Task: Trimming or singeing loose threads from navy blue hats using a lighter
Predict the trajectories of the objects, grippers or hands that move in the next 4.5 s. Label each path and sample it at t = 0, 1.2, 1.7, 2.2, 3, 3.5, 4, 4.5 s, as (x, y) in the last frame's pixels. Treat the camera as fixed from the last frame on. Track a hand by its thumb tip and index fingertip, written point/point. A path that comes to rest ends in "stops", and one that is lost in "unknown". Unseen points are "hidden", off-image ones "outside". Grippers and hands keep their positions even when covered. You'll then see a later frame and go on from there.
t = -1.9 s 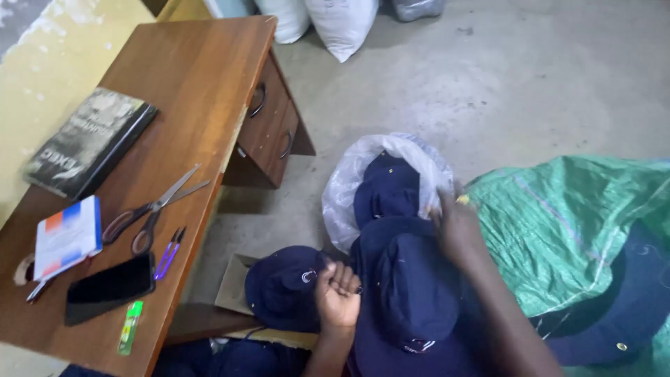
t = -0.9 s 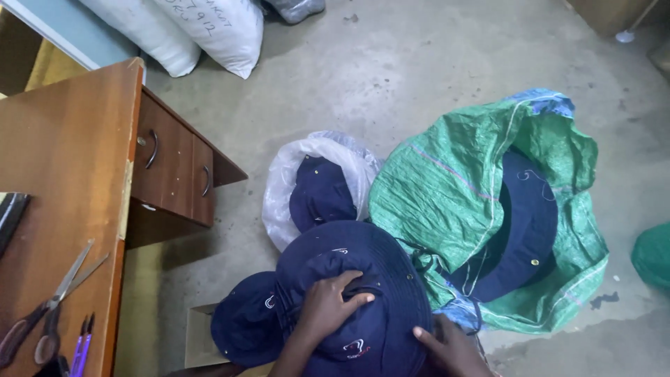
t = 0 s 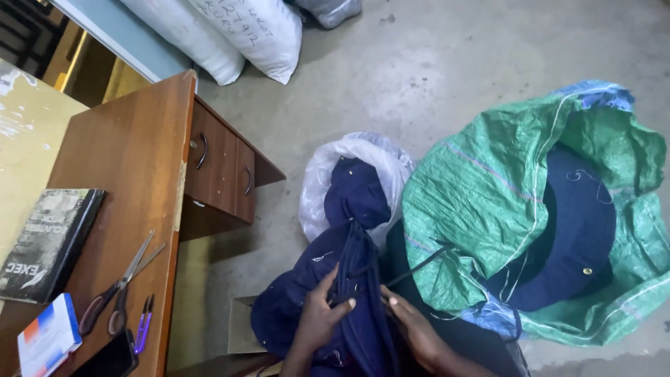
stack of navy bucket hats: (351, 298) (359, 297) (358, 296) (359, 289) (362, 291) (358, 287) stops
left hand: (349, 306)/(340, 268) (349, 309)/(348, 266) (352, 306)/(347, 266) (353, 305)/(349, 263) (371, 299)/(364, 260) (377, 298)/(368, 258) (384, 299)/(377, 258) (385, 294)/(377, 254)
right hand: (394, 302)/(377, 290) (415, 250)/(405, 252) (438, 243)/(428, 249) (408, 240)/(413, 248) (397, 273)/(390, 270) (388, 243)/(384, 246) (389, 214)/(387, 221) (406, 203)/(399, 217)

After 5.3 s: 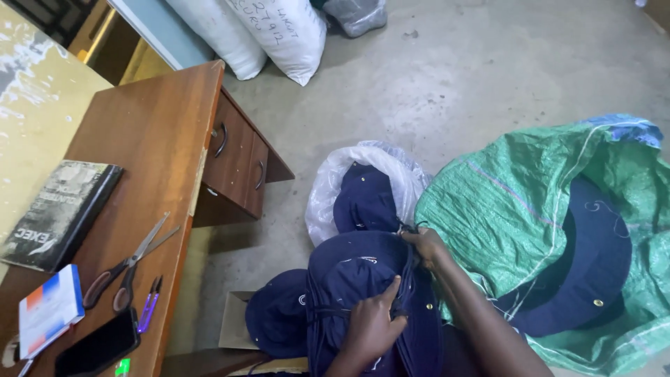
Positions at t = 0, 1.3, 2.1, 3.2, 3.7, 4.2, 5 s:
stack of navy bucket hats: (372, 304) (398, 300) (400, 296) (396, 300) (389, 296) (394, 296) (384, 301)
left hand: (400, 319)/(395, 278) (356, 253)/(365, 262) (384, 254)/(379, 245) (364, 226)/(365, 213) (459, 312)/(476, 265) (394, 283)/(391, 280) (369, 264)/(371, 260)
right hand: (403, 235)/(405, 239) (414, 257)/(411, 240) (407, 240)/(398, 234) (386, 259)/(388, 267) (404, 258)/(403, 274) (395, 256)/(384, 262) (388, 279)/(380, 275)

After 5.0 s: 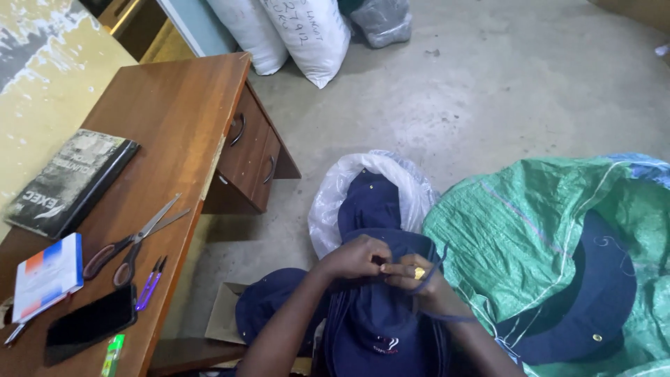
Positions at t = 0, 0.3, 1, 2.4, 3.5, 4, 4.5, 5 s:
left hand: (377, 270)/(379, 266) (380, 268)/(384, 262) (378, 267)/(373, 274) (373, 234)/(378, 227) (399, 237)/(405, 212) (402, 243)/(413, 232) (402, 299)/(397, 297) (379, 268)/(386, 271)
right hand: (395, 287)/(387, 282) (405, 285)/(397, 280) (400, 283)/(396, 278) (399, 291)/(383, 284) (391, 288)/(388, 288) (406, 253)/(385, 268) (395, 277)/(391, 277) (396, 261)/(393, 257)

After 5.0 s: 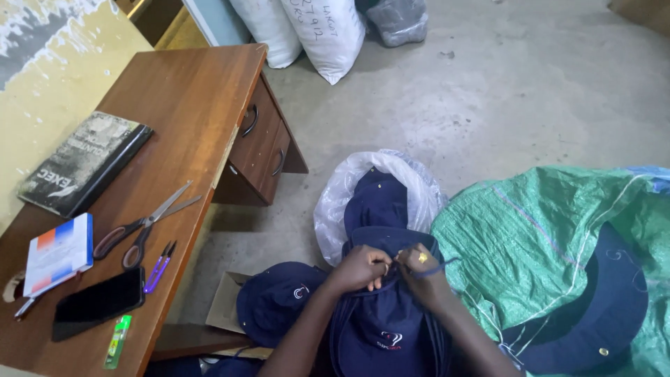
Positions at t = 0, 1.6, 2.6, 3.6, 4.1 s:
stack of navy bucket hats: (389, 309) outside outside hidden hidden
navy bucket hat with logo: (376, 203) (376, 203) (376, 203) (385, 202) (351, 225)
purple thread snips: (159, 267) (159, 267) (159, 267) (259, 265) (315, 263)
green lighter: (118, 340) (118, 340) (84, 337) (98, 342) (107, 345)
left hand: (382, 269)/(390, 273) outside (138, 333)/(119, 321) (359, 213)/(355, 222) (338, 261)/(334, 250)
right hand: (400, 263)/(397, 259) (344, 299)/(288, 240) (345, 334)/(340, 330) (390, 283)/(384, 288) (441, 266)/(426, 264)

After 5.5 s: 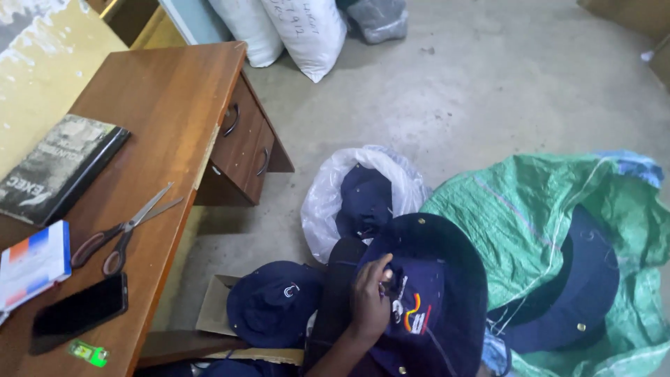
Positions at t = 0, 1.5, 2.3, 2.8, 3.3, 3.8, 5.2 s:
navy bucket hat with logo: (424, 295) (404, 290) (432, 279) (421, 295) (429, 293) (431, 292) (422, 301)
purple thread snips: hidden hidden hidden (378, 307) (394, 320) (394, 325) (384, 324)
left hand: (384, 282)/(390, 257) (371, 286)/(377, 264) (399, 336)/(415, 331) (386, 316)/(383, 280) (386, 334)/(389, 307) (387, 334)/(391, 308) (378, 327)/(387, 307)
right hand: (462, 280)/(393, 273) (433, 303)/(422, 297) (432, 326)/(419, 326) (424, 317)/(415, 294) (428, 333)/(424, 310) (427, 330)/(421, 313) (431, 330)/(424, 307)

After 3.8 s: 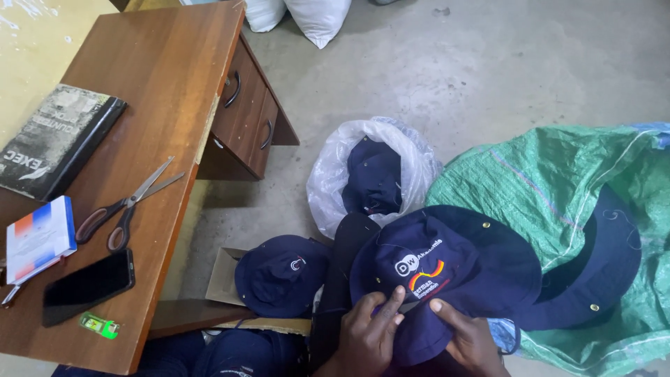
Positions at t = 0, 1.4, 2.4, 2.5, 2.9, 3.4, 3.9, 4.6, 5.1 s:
navy bucket hat with logo: (444, 274) (434, 285) (439, 285) (438, 284) (444, 285) (441, 281) stops
purple thread snips: (404, 308) (394, 308) (399, 308) (399, 307) (395, 305) (393, 298) (393, 298) (392, 298) (402, 303)
left hand: (397, 315)/(400, 289) (387, 309)/(397, 290) (390, 314)/(400, 293) (391, 313)/(400, 293) (394, 315)/(394, 289) (387, 307)/(387, 285) (388, 304)/(392, 284) (387, 300)/(391, 286) (396, 310)/(393, 289)
right hand: (437, 310)/(431, 292) (441, 310)/(434, 287) (439, 313)/(432, 291) (439, 310)/(434, 283) (432, 316)/(425, 292) (430, 319)/(426, 288) (430, 319)/(428, 287) (431, 318)/(428, 286) (422, 328)/(421, 306)

